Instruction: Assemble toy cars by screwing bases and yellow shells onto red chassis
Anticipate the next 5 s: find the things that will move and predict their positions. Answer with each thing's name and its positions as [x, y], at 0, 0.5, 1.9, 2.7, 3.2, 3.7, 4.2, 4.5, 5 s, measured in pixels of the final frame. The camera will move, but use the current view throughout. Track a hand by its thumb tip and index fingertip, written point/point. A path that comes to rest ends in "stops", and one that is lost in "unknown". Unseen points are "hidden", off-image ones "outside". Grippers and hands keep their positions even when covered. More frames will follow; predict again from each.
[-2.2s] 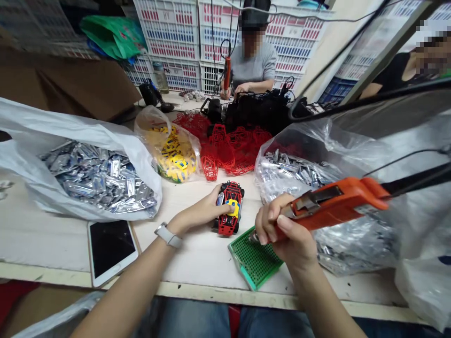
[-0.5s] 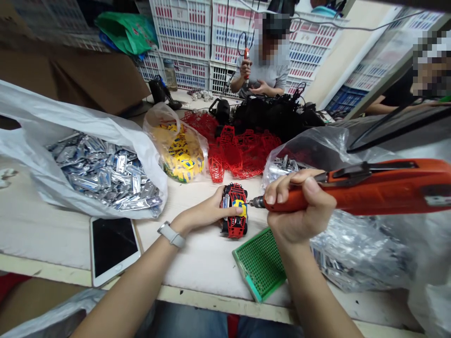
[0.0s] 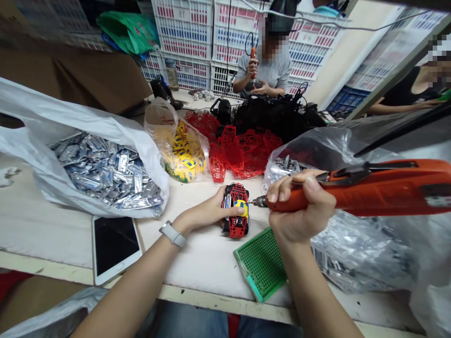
orange electric screwdriver: [363, 190] [366, 190] [347, 225] [341, 239] [370, 218] [365, 212] [366, 216] [367, 219] [366, 256]
right hand: [301, 176]/[299, 187] [299, 175]/[296, 187] [299, 222]/[293, 226] [287, 236]/[281, 238] [309, 200]/[307, 206] [303, 196]/[301, 203] [298, 194]/[296, 206] [288, 197]/[289, 208] [303, 248]/[293, 246]

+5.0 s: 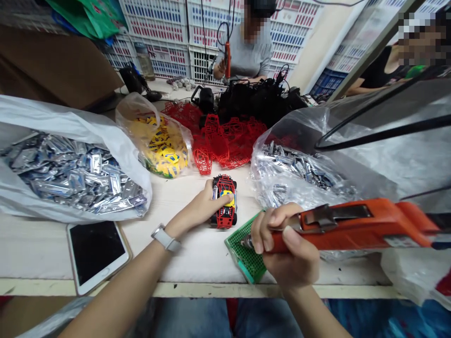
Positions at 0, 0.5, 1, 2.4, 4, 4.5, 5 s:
orange electric screwdriver: [345, 227] [330, 227] [329, 233] [338, 186] [378, 146] stops
right hand: [283, 228]/[275, 228] [272, 230]/[265, 230] [268, 233]/[262, 232] [267, 181]/[269, 189] [385, 240]/[379, 230] [408, 224]/[390, 225] [336, 202]/[330, 192]

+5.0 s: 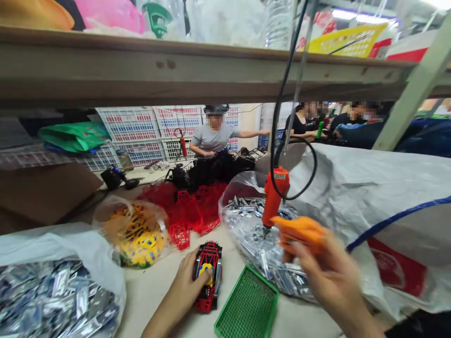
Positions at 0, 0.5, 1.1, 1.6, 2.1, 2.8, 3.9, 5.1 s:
red toy car with yellow roof: [208, 276] [206, 283] [206, 283] [206, 283] [207, 259] [210, 264] [213, 267] [219, 279]
orange-yellow hood shell with blue stripes: [302, 235] [214, 251] [250, 237] [241, 228] [235, 229] [225, 232] [220, 245] [217, 248]
left hand: [208, 267]/[203, 250] [211, 258]/[214, 244] [241, 264]/[245, 259] [227, 253]/[237, 246] [214, 254]/[201, 238] [220, 254]/[202, 236] [223, 257]/[210, 242] [215, 247]/[212, 248]
right hand: [270, 245]/[267, 237] [223, 249]/[213, 250] [249, 254]/[252, 220] [239, 233]/[239, 212] [229, 230]/[239, 221] [223, 237]/[229, 225] [218, 246]/[217, 234] [228, 236]/[220, 250]

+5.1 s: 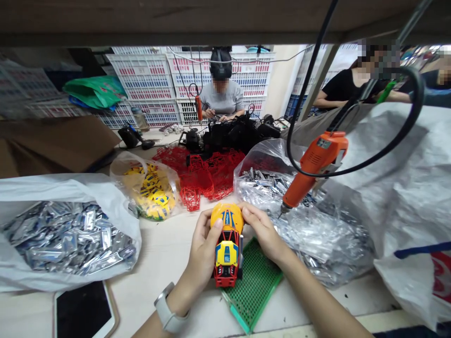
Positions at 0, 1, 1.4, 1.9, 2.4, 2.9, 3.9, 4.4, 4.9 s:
left hand: [225, 217]/[221, 216] [223, 218]/[219, 215] [225, 220]/[218, 216] [225, 219]/[220, 216] [225, 217]/[221, 216] [207, 210]/[221, 209] [225, 218]/[222, 213] [227, 220]/[224, 215] [231, 224]/[226, 224]
right hand: [241, 208]/[229, 220] [232, 214]/[222, 207] [233, 217]/[221, 208] [232, 217]/[221, 208] [235, 211]/[226, 203] [226, 226]/[225, 201] [231, 218]/[227, 200] [230, 219]/[226, 209] [229, 221]/[230, 220]

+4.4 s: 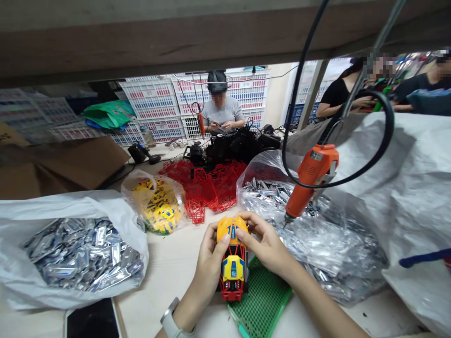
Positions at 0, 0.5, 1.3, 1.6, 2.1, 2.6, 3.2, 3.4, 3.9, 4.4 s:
red toy car with yellow roof: [233, 266] [236, 270] [236, 270] [235, 268] [235, 266] [236, 268] [197, 302] [199, 318] [204, 318] [204, 317]
orange electric screwdriver: [311, 180] [311, 180] [311, 180] [311, 180] [311, 180] [311, 180] [312, 178] [303, 183] [261, 241] [259, 251]
orange-yellow hood shell with blue stripes: [232, 230] [235, 235] [235, 235] [235, 231] [235, 231] [235, 233] [197, 258] [196, 270] [200, 274] [200, 274]
left hand: [231, 232]/[228, 227] [235, 236]/[231, 236] [229, 233]/[231, 236] [231, 230]/[231, 233] [230, 230]/[231, 231] [228, 230]/[232, 230] [194, 256]/[193, 257] [193, 271]/[194, 274] stops
right hand: [233, 231]/[230, 221] [233, 233]/[234, 232] [233, 235]/[235, 235] [233, 231]/[229, 229] [232, 230]/[225, 223] [232, 231]/[228, 229] [320, 186]/[287, 182] [311, 194]/[275, 194] [233, 262]/[232, 253] [230, 271]/[231, 260]

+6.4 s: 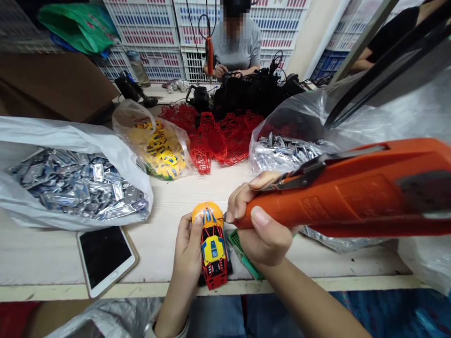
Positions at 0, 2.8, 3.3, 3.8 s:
orange electric screwdriver: hidden [292, 159] [287, 159] [281, 171]

